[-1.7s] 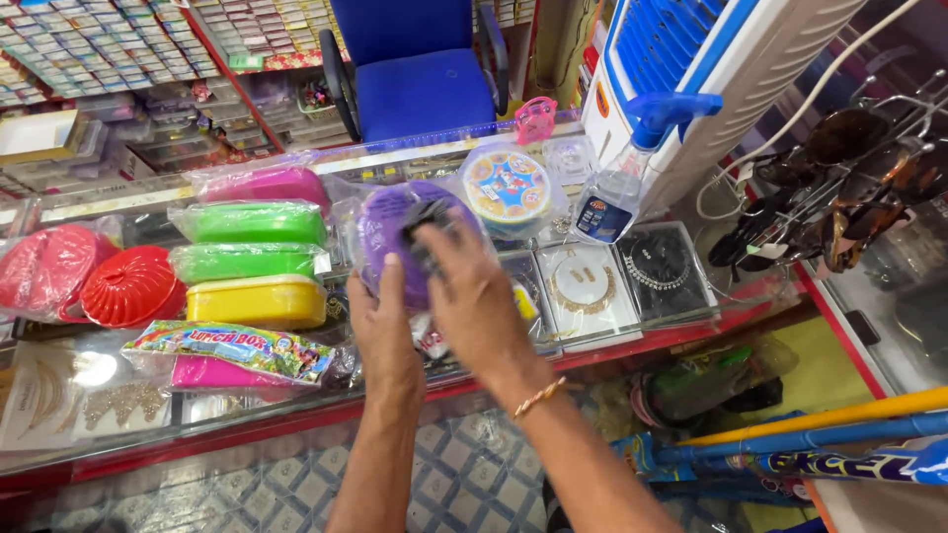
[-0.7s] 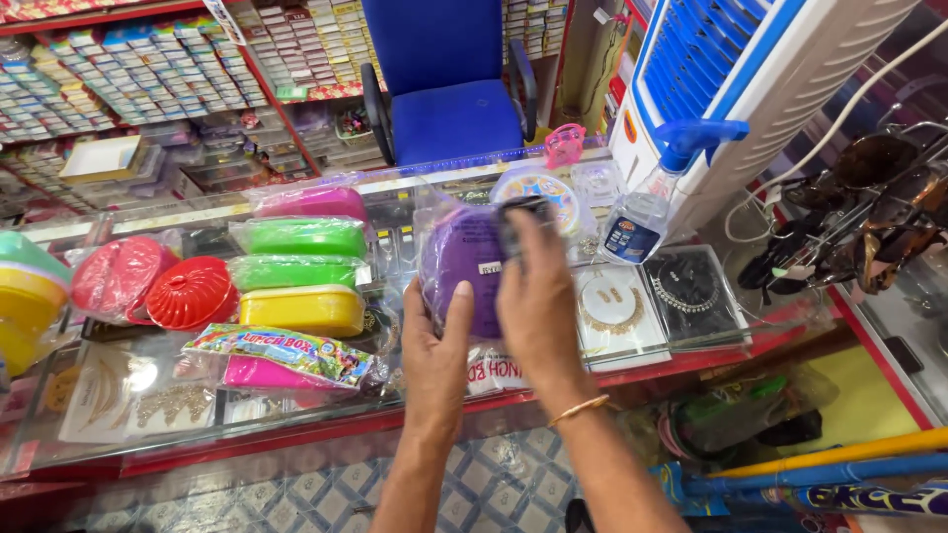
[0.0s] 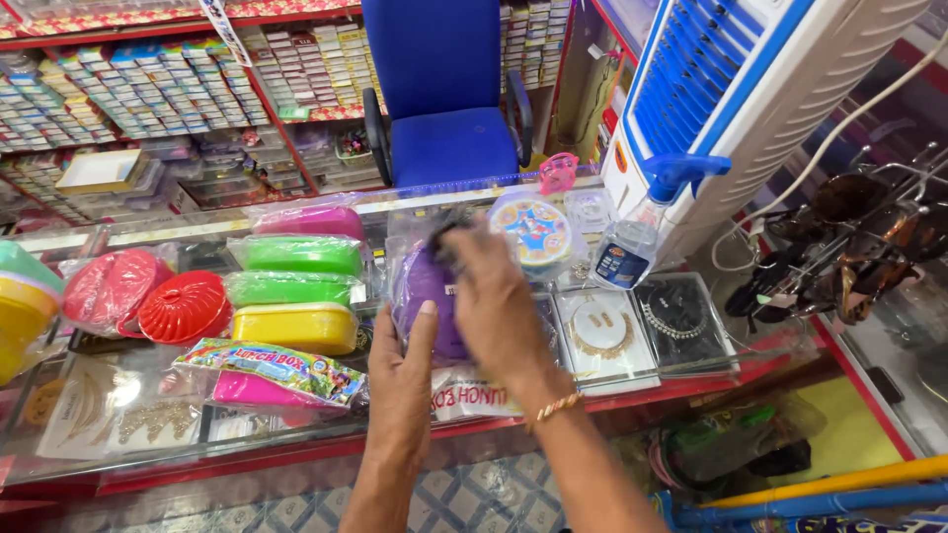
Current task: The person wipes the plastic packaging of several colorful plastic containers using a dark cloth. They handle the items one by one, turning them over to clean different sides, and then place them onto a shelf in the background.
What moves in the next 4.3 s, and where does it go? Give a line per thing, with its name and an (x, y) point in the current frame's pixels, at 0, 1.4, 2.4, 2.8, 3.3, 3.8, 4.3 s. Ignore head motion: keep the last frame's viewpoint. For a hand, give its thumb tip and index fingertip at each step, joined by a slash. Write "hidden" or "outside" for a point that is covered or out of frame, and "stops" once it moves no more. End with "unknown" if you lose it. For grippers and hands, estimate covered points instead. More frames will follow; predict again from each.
purple round lunch box with cartoon lid: (437, 296) (405, 247) (455, 297) (442, 288) (406, 249) (426, 250) (431, 247)
dark cloth: (452, 240) (479, 232) (463, 190) (479, 192) (532, 228) (518, 208) (503, 185)
left hand: (427, 316)/(425, 297) (371, 267)/(382, 254) (451, 313)/(427, 276) (414, 303)/(420, 283) (358, 278)/(386, 260) (408, 277)/(419, 258) (436, 279)/(428, 258)
right hand: (461, 269)/(448, 231) (483, 264)/(478, 220) (473, 226)/(453, 192) (488, 216)/(482, 178) (534, 248)/(525, 225) (499, 239)/(513, 224) (497, 219)/(492, 181)

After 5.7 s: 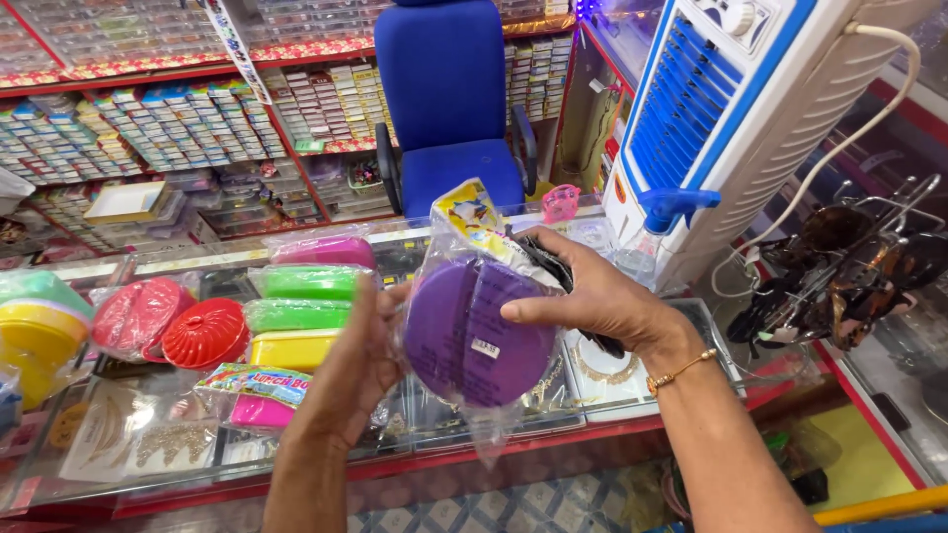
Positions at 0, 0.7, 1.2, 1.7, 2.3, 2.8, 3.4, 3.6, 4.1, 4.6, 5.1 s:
purple round lunch box with cartoon lid: (480, 332) (462, 335) (446, 335) (489, 325) (468, 348) (440, 317) (446, 288) (444, 311) (427, 303) (461, 290) (420, 313)
dark cloth: (548, 266) (567, 216) (437, 253) (419, 283) (436, 212) (451, 222) (521, 279) (539, 303) (486, 208) (400, 274) (417, 262)
left hand: (382, 293)/(426, 292) (421, 314)/(405, 292) (430, 314)/(426, 292) (456, 342)/(444, 307) (463, 350)/(444, 326) (434, 322)/(408, 293) (413, 284)/(397, 247) (370, 292)/(363, 267) (389, 300)/(382, 285) (404, 300)/(396, 283) (396, 304)/(383, 281)
right hand: (511, 315)/(500, 246) (544, 240)/(557, 210) (458, 297)/(446, 248) (448, 324)/(420, 277) (456, 258)/(432, 218) (455, 256)/(446, 217) (463, 281)/(480, 245) (495, 288)/(505, 252) (467, 263)/(471, 219) (430, 318)/(404, 264) (451, 303)/(418, 258)

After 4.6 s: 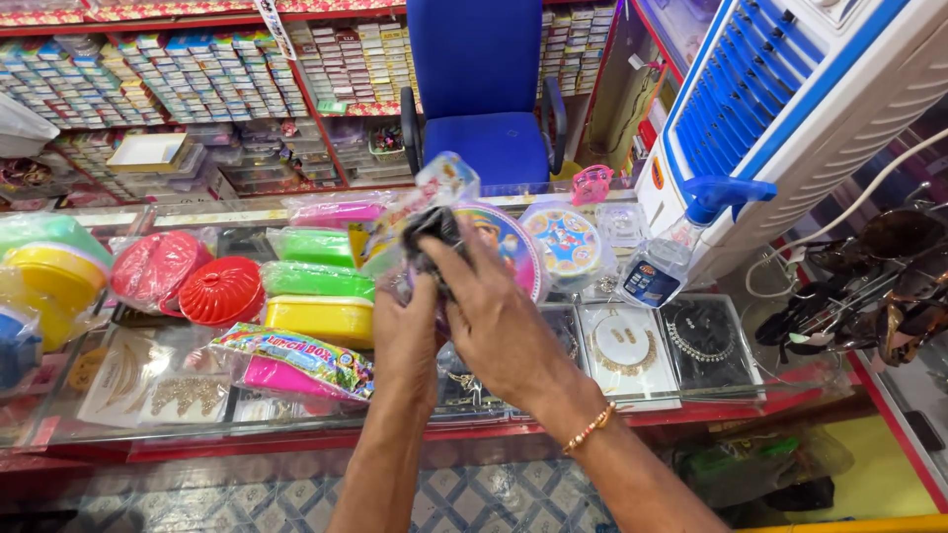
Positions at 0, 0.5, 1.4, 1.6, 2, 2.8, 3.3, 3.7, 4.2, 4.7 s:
purple round lunch box with cartoon lid: (489, 259) (447, 280) (461, 261) (451, 270) (446, 271) (427, 205) (468, 242) (488, 352) (492, 297) (481, 256)
dark cloth: (432, 237) (448, 226) (508, 174) (455, 199) (477, 172) (505, 191) (540, 219) (503, 258) (534, 157) (548, 227)
left hand: (431, 265)/(421, 247) (424, 269)/(409, 245) (437, 258)/(427, 229) (431, 251)/(428, 227) (439, 262)/(436, 229) (441, 261)/(387, 182) (520, 294)/(483, 200) (487, 315)/(469, 217) (489, 247)/(430, 209) (459, 217)/(442, 204)
right hand: (459, 285)/(438, 227) (481, 271)/(452, 222) (492, 233)/(483, 185) (470, 255)/(440, 211) (471, 235)/(438, 179) (494, 210)/(491, 174) (503, 230)/(512, 194) (520, 317)/(491, 256) (541, 207)/(538, 162) (564, 249)/(552, 219)

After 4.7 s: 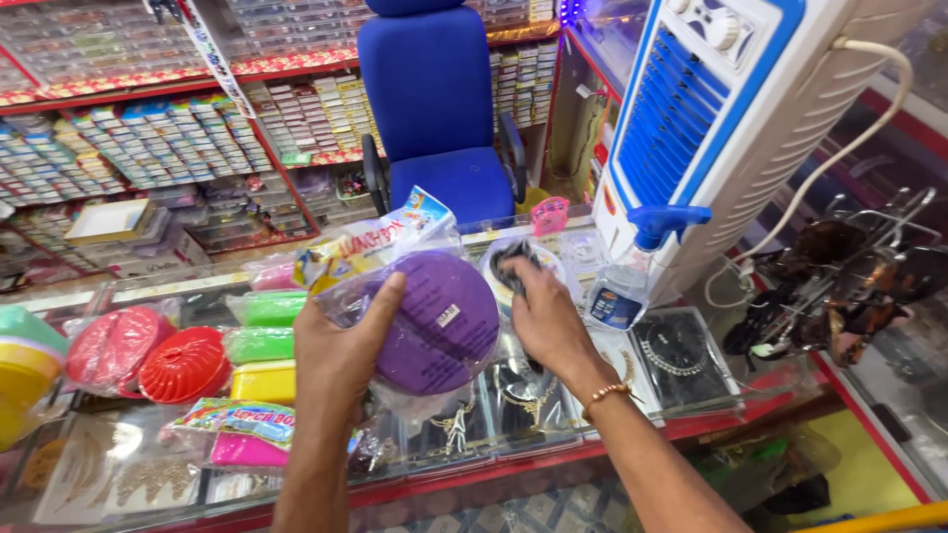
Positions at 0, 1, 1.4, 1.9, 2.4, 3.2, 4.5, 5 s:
purple round lunch box with cartoon lid: (430, 321) (409, 281) (459, 303) (507, 248) (478, 258) (448, 268) outside hidden
dark cloth: (514, 265) (465, 360) (449, 408) (449, 408) (449, 408) (449, 408) hidden hidden
pale blue round lunch box with star lid: (527, 269) (527, 269) (510, 277) (493, 285) (480, 290) (450, 307) hidden hidden
left hand: (401, 287)/(386, 273) (437, 281)/(386, 255) (431, 266)/(423, 256) (482, 241)/(473, 240) (456, 253)/(449, 261) (430, 259)/(407, 281) outside unknown
right hand: (520, 298)/(504, 269) (407, 395)/(447, 274) (476, 324)/(507, 288) (533, 255)/(566, 251) (520, 254)/(526, 263) (483, 268)/(486, 264) outside unknown

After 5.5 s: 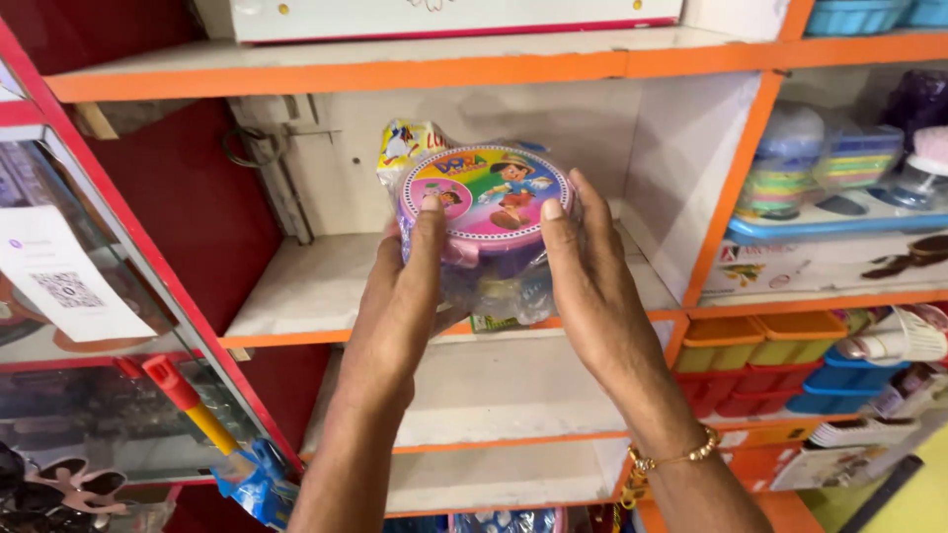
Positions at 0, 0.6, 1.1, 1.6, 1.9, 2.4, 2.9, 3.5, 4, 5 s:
purple round lunch box with cartoon lid: (486, 200) (457, 155) (458, 158) (455, 153) (454, 156) (447, 162) (447, 162) hidden hidden hidden
pale blue round lunch box with star lid: (496, 271) (457, 228) (464, 221) (462, 220) (462, 222) (453, 225) (442, 229) hidden hidden hidden
left hand: (424, 206)/(428, 204) (431, 149)/(418, 177) (429, 152)/(368, 150) (441, 166)/(381, 148) (443, 164)/(383, 150) (368, 182)/(348, 158) (159, 337)/(133, 272) outside outside outside
right hand: (556, 213)/(574, 176) (449, 191)/(516, 132) (454, 203)/(523, 117) (453, 209)/(515, 125) (455, 211)/(516, 126) (426, 176)/(436, 169) (180, 337)/(124, 264) outside outside outside

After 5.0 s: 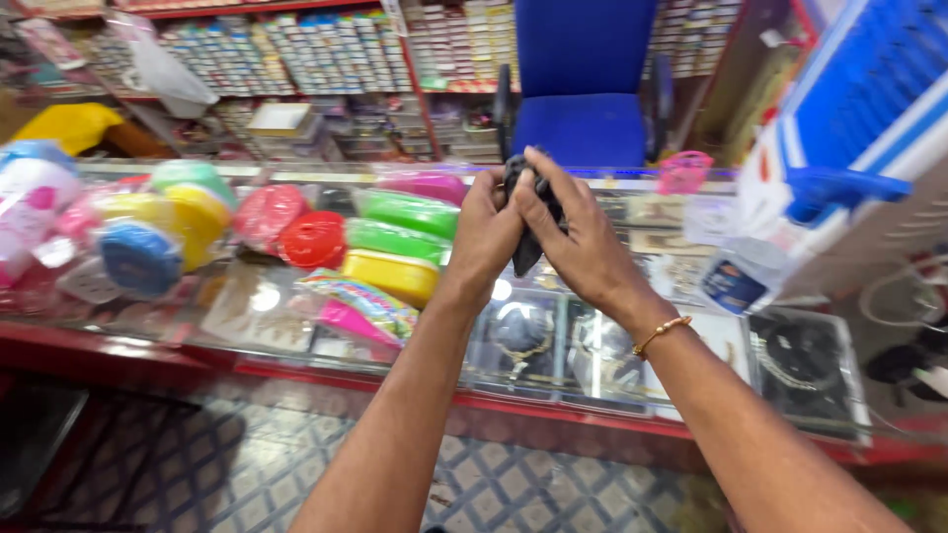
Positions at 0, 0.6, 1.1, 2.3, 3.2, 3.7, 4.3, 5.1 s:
dark cloth: (529, 207) (252, 198) (222, 216) (269, 224) (246, 224) (292, 153) (622, 229) (568, 242)
red round lunch box in plastic wrap: (270, 216) (270, 216) (278, 230) (300, 235) (256, 244) (295, 152) (570, 234) (582, 236)
left hand: (519, 180)/(518, 179) (252, 191)/(255, 195) (268, 239)/(240, 266) (278, 246)/(257, 259) (235, 248)/(247, 247) (280, 177)/(236, 167) (544, 259)/(546, 230) (556, 255)/(561, 218)
right hand: (518, 198)/(526, 152) (238, 203)/(224, 171) (202, 230)/(194, 204) (257, 240)/(254, 224) (233, 238)/(220, 217) (287, 165)/(282, 131) (623, 212)/(632, 181) (556, 292)/(587, 215)

